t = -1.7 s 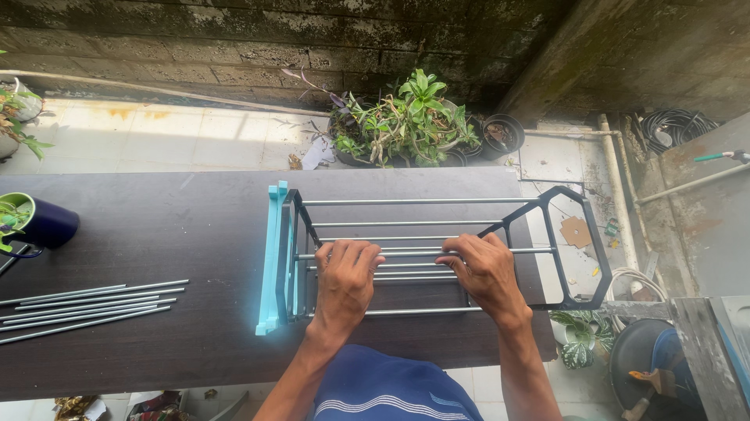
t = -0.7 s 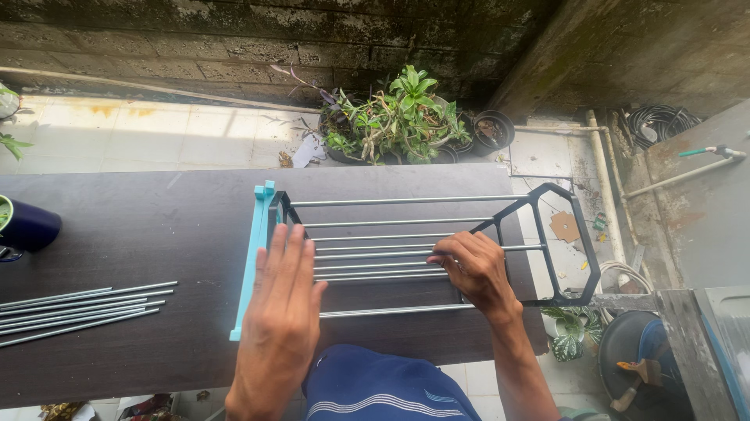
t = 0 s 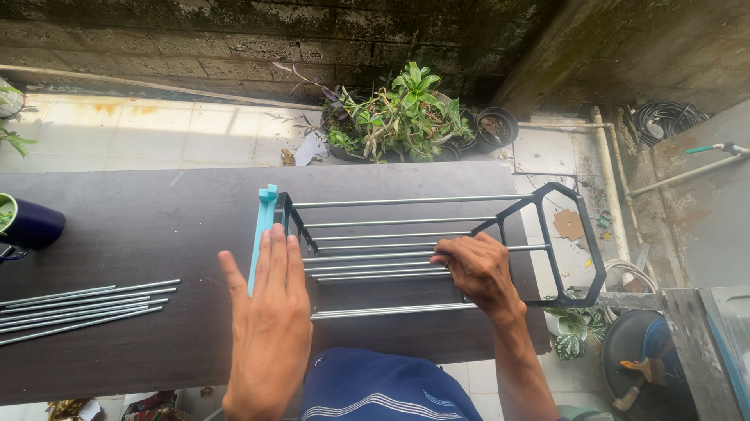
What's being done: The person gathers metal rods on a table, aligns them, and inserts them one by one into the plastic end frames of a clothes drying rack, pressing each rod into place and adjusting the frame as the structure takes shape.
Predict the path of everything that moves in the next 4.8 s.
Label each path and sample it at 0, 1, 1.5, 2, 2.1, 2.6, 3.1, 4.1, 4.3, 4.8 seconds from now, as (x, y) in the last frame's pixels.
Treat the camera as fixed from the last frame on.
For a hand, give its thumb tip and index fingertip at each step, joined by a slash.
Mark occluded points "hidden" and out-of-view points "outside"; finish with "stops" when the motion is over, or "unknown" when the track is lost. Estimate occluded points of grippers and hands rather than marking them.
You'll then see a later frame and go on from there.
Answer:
black-framed rack with metal rods: (422, 249) (423, 247) (423, 248) (424, 247) (424, 247) (432, 246) (446, 251) (452, 264) stops
stacked turquoise plastic end frames: (261, 251) (270, 257) (268, 256) (267, 260) (267, 262) (269, 263) (267, 269) (195, 249) (174, 251) (187, 268)
left hand: (282, 297)/(286, 234) (262, 302)/(273, 228) (260, 288)/(267, 227) (263, 297)/(267, 227) (260, 290)/(267, 226) (295, 275)/(280, 228) (295, 287)/(277, 241) (177, 291)/(189, 228) (157, 288)/(154, 223) (110, 283)/(106, 241)
right hand: (432, 254)/(439, 251) (432, 255)/(439, 251) (435, 252)/(437, 252) (436, 253)/(438, 249) (437, 253)/(438, 249) (427, 262)/(429, 237) (371, 280)/(362, 256) (239, 311)/(212, 261) (213, 313)/(182, 263) (205, 292)/(198, 253)

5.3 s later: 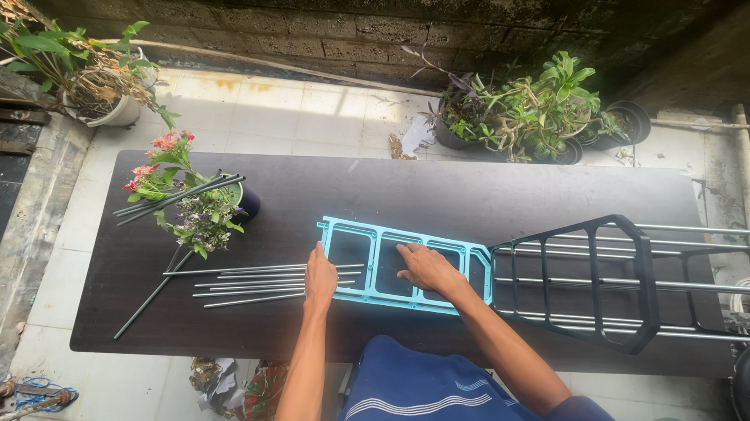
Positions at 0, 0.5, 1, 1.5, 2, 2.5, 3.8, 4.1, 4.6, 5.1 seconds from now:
black-framed rack with metal rods: (668, 287) (668, 287) (668, 287) (668, 287) (668, 287) (668, 287) (646, 273) (629, 273) (627, 275) (620, 271)
left hand: (325, 260)/(317, 240) (327, 267)/(318, 247) (349, 248)/(331, 230) (427, 231)/(411, 198) (504, 249)/(489, 202) (569, 266)/(555, 213) (575, 276)/(571, 221) (638, 319)/(645, 264) (628, 283)/(624, 273) (625, 279)/(600, 271)
right hand: (401, 276)/(402, 247) (390, 280)/(391, 247) (403, 258)/(415, 221) (452, 267)/(484, 214) (523, 284)/(566, 223) (581, 296)/(622, 236) (648, 279)/(655, 273) (647, 279)/(654, 273) (670, 282)/(679, 278) (661, 287)/(668, 271)

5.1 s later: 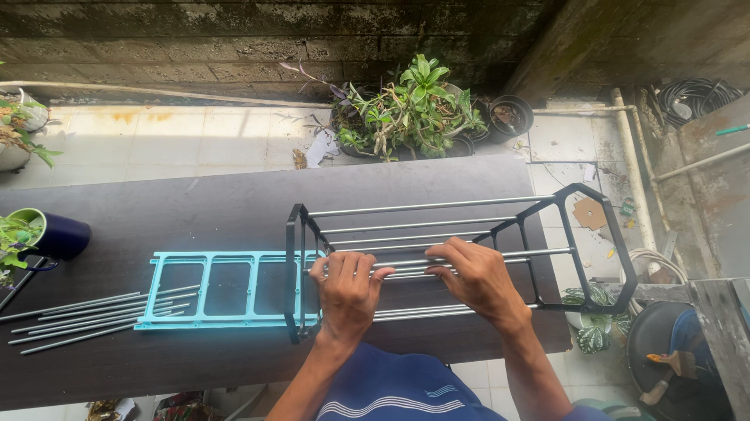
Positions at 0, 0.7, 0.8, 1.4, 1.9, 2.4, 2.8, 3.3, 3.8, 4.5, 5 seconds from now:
black-framed rack with metal rods: (443, 260) (445, 259) (444, 259) (419, 257) (415, 258) (416, 257) (415, 264) (411, 262) (411, 267) (424, 265) (458, 271)
left hand: (394, 268)/(373, 264) (391, 273)/(382, 264) (388, 270)/(383, 266) (375, 266)/(370, 266) (372, 263)/(378, 263) (390, 269)/(383, 265) (397, 270)/(400, 268) (407, 266)/(396, 270) (410, 273)/(402, 280) (421, 280)/(411, 275) (436, 274)/(427, 282)
right hand: (432, 271)/(432, 254) (432, 267)/(434, 260) (431, 275)/(434, 259) (433, 268)/(439, 262) (426, 266)/(430, 262) (436, 262)/(434, 264) (433, 272)/(439, 258) (471, 269)/(474, 266) (467, 276)/(468, 273) (467, 274)/(469, 269) (484, 275)/(487, 269)

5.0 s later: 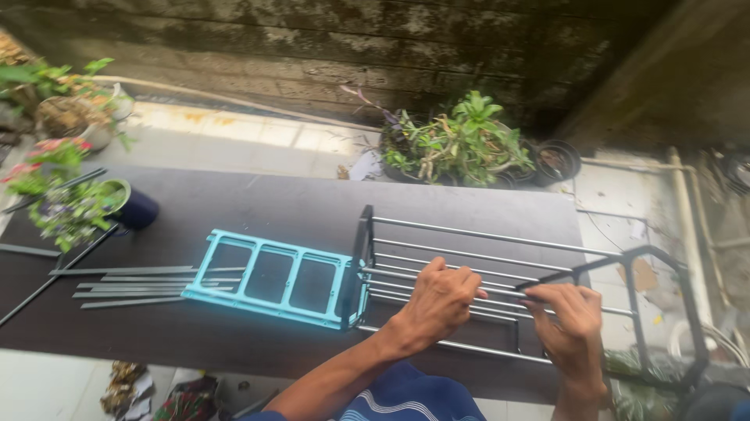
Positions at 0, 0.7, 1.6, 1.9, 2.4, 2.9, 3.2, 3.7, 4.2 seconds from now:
black-framed rack with metal rods: (498, 292) (506, 290) (452, 282) (453, 282) (499, 294) (530, 281) stops
gray metal rod: (23, 249) (23, 249) (23, 249) (23, 249) (23, 249) (23, 249) (23, 249) (23, 249) (25, 173)
left hand: (477, 291)/(467, 297) (475, 290)/(464, 287) (454, 289)/(448, 285) (454, 288)/(445, 287) (477, 290)/(464, 290) (511, 368)/(514, 316) (303, 384)/(294, 324) outside (90, 174)/(95, 158)
right hand: (526, 299)/(530, 293) (524, 301)/(529, 291) (504, 295)/(506, 288) (501, 295)/(504, 291) (525, 298)/(528, 292) (529, 294)/(537, 264) (370, 392)/(379, 329) (112, 293)/(96, 257) (77, 221)/(63, 184)

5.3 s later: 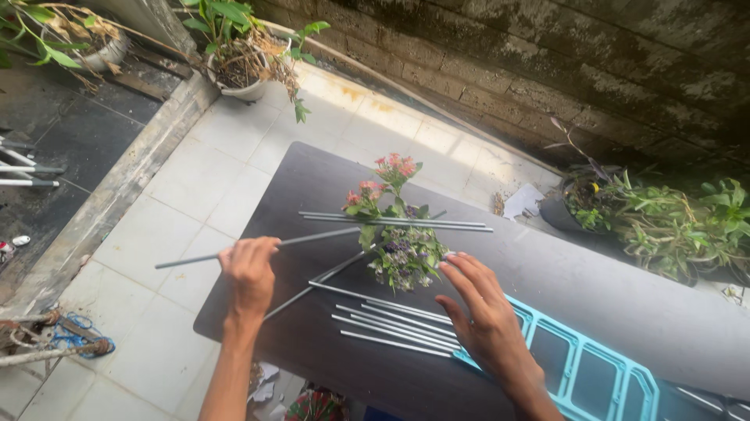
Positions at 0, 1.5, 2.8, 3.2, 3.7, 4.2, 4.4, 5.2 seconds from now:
gray metal rod: (260, 247) (397, 344) (375, 338) (383, 337) (383, 337) (383, 337) (383, 337) hidden
left hand: (267, 251)/(276, 243) (402, 339)/(407, 323) (391, 337)/(389, 315) (406, 339)/(402, 316) (462, 340)/(458, 312) (588, 365)/(597, 329) (648, 387)/(663, 348) outside
right hand: (438, 299)/(441, 262) (455, 341)/(452, 336) (434, 336)/(435, 318) (452, 338)/(455, 319) (514, 350)/(523, 324) (646, 397)/(688, 367) outside outside

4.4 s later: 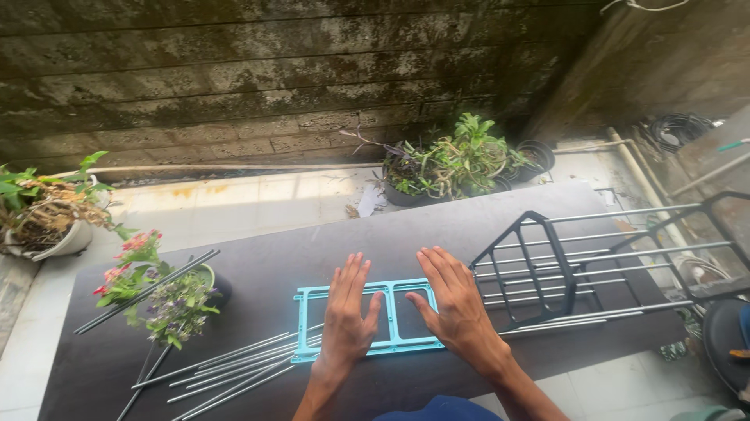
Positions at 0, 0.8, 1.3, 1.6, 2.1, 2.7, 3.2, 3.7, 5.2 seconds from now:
black-framed rack with metal rods: (609, 263) (609, 263) (609, 263) (609, 263) (635, 261) (632, 259) (626, 261) stops
left hand: (379, 294)/(367, 261) (500, 274)/(493, 231) (552, 260)/(541, 211) (555, 256)/(538, 209) (535, 247)/(515, 208) (527, 258)/(503, 223) (521, 257)/(497, 224) (520, 253)/(499, 220) (524, 250)/(501, 219)
right hand: (411, 296)/(422, 252) (565, 262)/(585, 225) (567, 252)/(580, 220) (558, 248)/(570, 218) (553, 240)/(553, 216) (553, 234)/(556, 225) (549, 232)/(549, 229) (550, 229)/(550, 226) (556, 231)/(553, 224)

